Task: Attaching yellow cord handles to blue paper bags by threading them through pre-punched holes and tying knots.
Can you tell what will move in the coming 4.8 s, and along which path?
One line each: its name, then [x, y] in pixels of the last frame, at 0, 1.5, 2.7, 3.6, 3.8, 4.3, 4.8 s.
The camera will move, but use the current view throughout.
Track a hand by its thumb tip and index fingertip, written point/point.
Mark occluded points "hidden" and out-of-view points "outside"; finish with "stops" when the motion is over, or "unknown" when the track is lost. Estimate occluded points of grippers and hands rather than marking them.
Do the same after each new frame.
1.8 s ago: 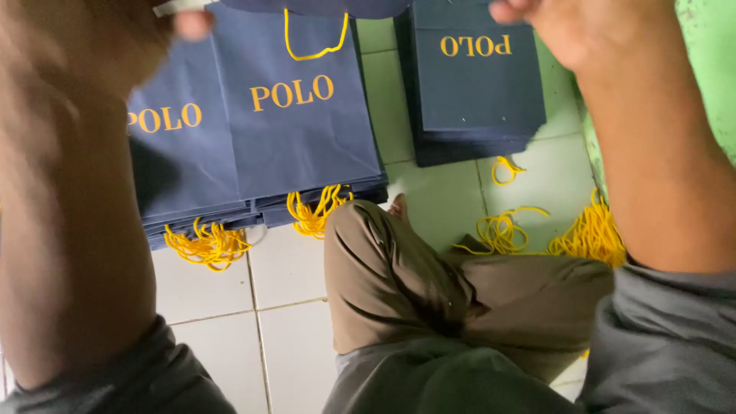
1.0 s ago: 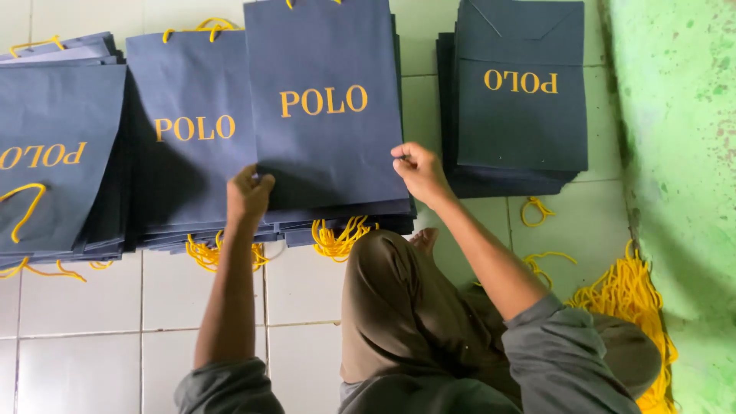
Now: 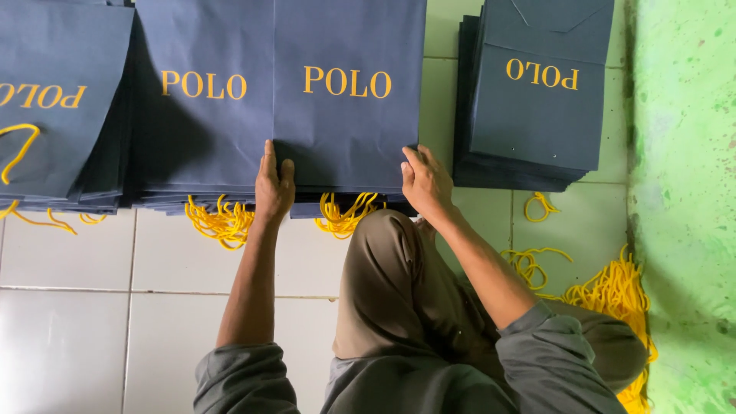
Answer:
blue POLO paper bag with punched holes: [542, 76] [550, 84] [596, 240] [497, 271] [495, 277] [488, 288] [506, 290]
yellow cord: hidden hidden hidden [503, 262] [506, 263] [506, 264] [538, 262]
left hand: [290, 163]/[270, 141] [479, 171]/[481, 143] [583, 284]/[616, 285] [480, 300]/[490, 272] [480, 308]/[491, 289] [459, 339]/[470, 303] [477, 347]/[488, 336]
right hand: [405, 164]/[404, 148] [563, 189]/[584, 170] [731, 282]/outside [536, 251]/[538, 257] [538, 257]/[542, 261] [541, 246]/[546, 246] [561, 242]/[559, 241]

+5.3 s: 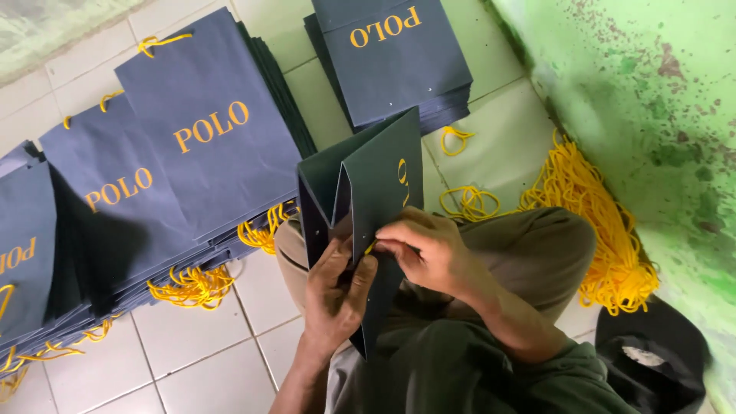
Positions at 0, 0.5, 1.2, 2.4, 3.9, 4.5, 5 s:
blue POLO paper bag with punched holes: [366, 207] [362, 210] [361, 213] [365, 222] [387, 211] [377, 195] [378, 199]
yellow cord: [373, 246] [378, 252] [376, 258] hidden [416, 233] [411, 218] [402, 209]
left hand: [372, 263]/[377, 244] [374, 273]/[373, 258] [381, 282]/[374, 246] [372, 295]/[385, 249] [392, 236]/[407, 240] [413, 222]/[409, 222] [409, 230]/[409, 227]
right hand: [384, 242]/[381, 238] [381, 254]/[373, 245] [380, 258]/[376, 255] [390, 265]/[382, 272] [436, 218]/[411, 209] [415, 228]/[418, 232] [421, 209]/[400, 212]

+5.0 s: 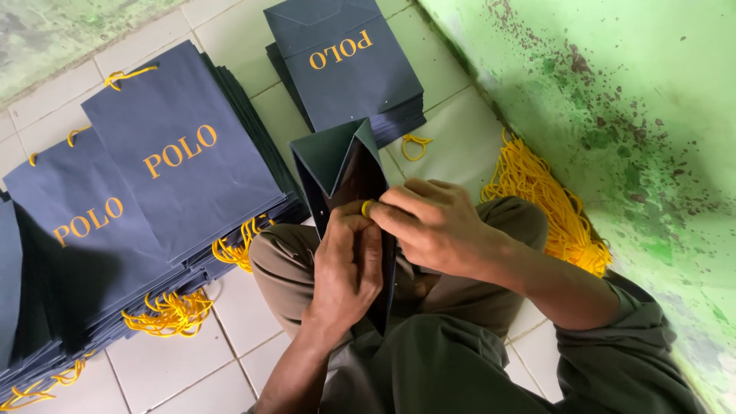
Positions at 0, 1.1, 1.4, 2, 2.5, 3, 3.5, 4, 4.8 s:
blue POLO paper bag with punched holes: [343, 201] [357, 194] [353, 196] [368, 201] [372, 203] [349, 197] [340, 195] [331, 191] [329, 198]
yellow cord: [367, 208] [378, 218] [375, 220] [384, 225] [392, 218] [365, 205] [356, 207] [412, 205] [377, 186]
left hand: [375, 226]/[375, 224] [373, 218]/[375, 213] [371, 219]/[372, 217] [365, 238]/[356, 203] [391, 231]/[382, 229] [397, 246]/[374, 215] [362, 246]/[360, 216] [333, 243]/[330, 230] [348, 261]/[346, 248]
right hand: [384, 207]/[365, 212] [381, 215]/[385, 222] [378, 219]/[381, 224] [395, 207]/[390, 220] [401, 200]/[409, 218] [392, 179]/[401, 149] [377, 245]/[378, 242] [514, 236]/[506, 238] [363, 245]/[363, 233]

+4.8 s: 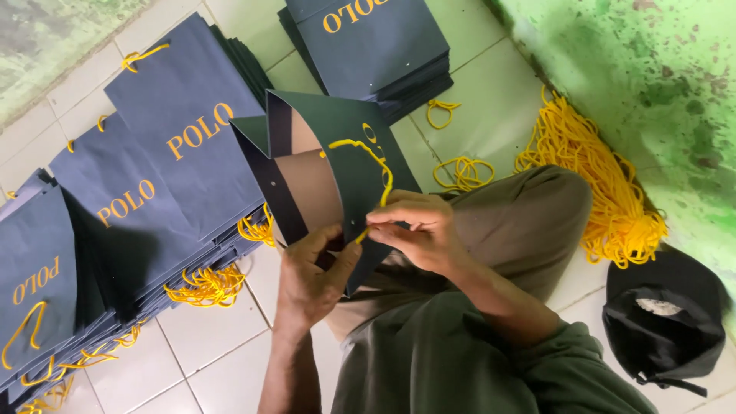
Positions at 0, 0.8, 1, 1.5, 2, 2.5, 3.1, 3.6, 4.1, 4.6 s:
left hand: [356, 249]/[354, 236] [366, 253]/[363, 246] [369, 255]/[365, 245] [372, 260]/[365, 245] [371, 259]/[369, 236] [367, 256]/[367, 238] [370, 254]/[370, 237] [368, 254]/[371, 235] [358, 249]/[368, 245] [364, 238]/[369, 238]
right hand: [369, 234]/[369, 221] [371, 227]/[366, 228] [370, 227]/[365, 230] [372, 229]/[367, 228] [370, 229]/[365, 217] [376, 229]/[369, 227] [373, 230]/[372, 227] [374, 220]/[369, 220] [371, 225]/[364, 218] [379, 219]/[362, 221]

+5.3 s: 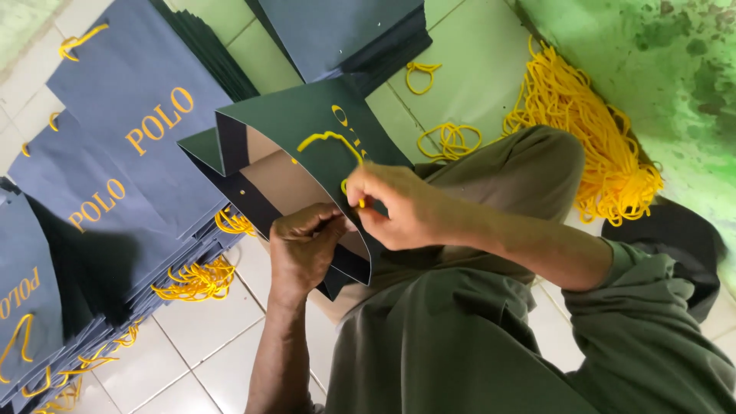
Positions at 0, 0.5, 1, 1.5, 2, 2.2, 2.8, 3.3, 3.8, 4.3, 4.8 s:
blue POLO paper bag with punched holes: [299, 173] [300, 179] [296, 181] [308, 173] [312, 169] [320, 169] [315, 171] stops
yellow cord: [348, 146] [354, 148] [348, 155] [365, 132] [377, 128] [395, 126] [370, 136] [366, 139] [369, 138] [354, 142] [354, 144]
left hand: [352, 217]/[352, 216] [358, 216]/[360, 219] [347, 207]/[349, 223] [358, 200]/[369, 209] [342, 206]/[355, 213] [322, 193]/[328, 196] [356, 206]/[353, 212] [356, 208]/[349, 200] [350, 192]/[349, 196] [341, 202]/[343, 204] [340, 200]/[342, 195]
right hand: [358, 202]/[352, 204] [367, 212]/[349, 178] [367, 201]/[326, 195] [379, 196]/[353, 178] [389, 170]/[378, 181] [392, 186]/[405, 193] [370, 193]/[355, 195] [364, 187]/[348, 198] [355, 185]/[352, 190] [357, 197]/[354, 201] [357, 204]/[354, 200]

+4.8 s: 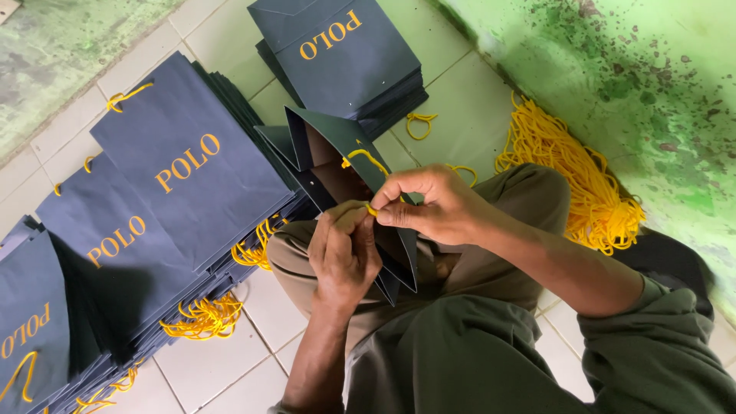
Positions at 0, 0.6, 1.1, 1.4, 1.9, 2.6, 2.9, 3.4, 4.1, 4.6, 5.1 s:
blue POLO paper bag with punched holes: [345, 193] [339, 190] [340, 190] [339, 189] [339, 189] [339, 194] [340, 188] [350, 191] [313, 195] [276, 141] [334, 180]
yellow cord: [378, 167] [381, 166] [383, 161] [382, 161] [383, 162] [378, 170] [387, 181] [445, 119] [284, 166] [276, 168] [267, 170]
yellow cord: hidden hidden hidden hidden hidden hidden hidden hidden [445, 192] [451, 126] [383, 172]
left hand: [367, 212]/[369, 209] [393, 231]/[380, 207] [387, 238]/[378, 234] [383, 239]/[366, 240] [382, 241]/[371, 238] [374, 225]/[370, 202] [361, 227]/[371, 190] [354, 284]/[345, 224] [291, 202]/[286, 202] [262, 167]/[227, 125] [305, 194]/[326, 179]
right hand: [379, 219]/[377, 216] [388, 210]/[390, 212] [389, 206]/[400, 217] [384, 212]/[398, 225] [377, 209]/[393, 219] [400, 201]/[381, 182] [401, 221]/[392, 215] [474, 107]/[473, 107] [465, 182]/[465, 178] [457, 118]/[463, 115] [403, 156]/[400, 133]

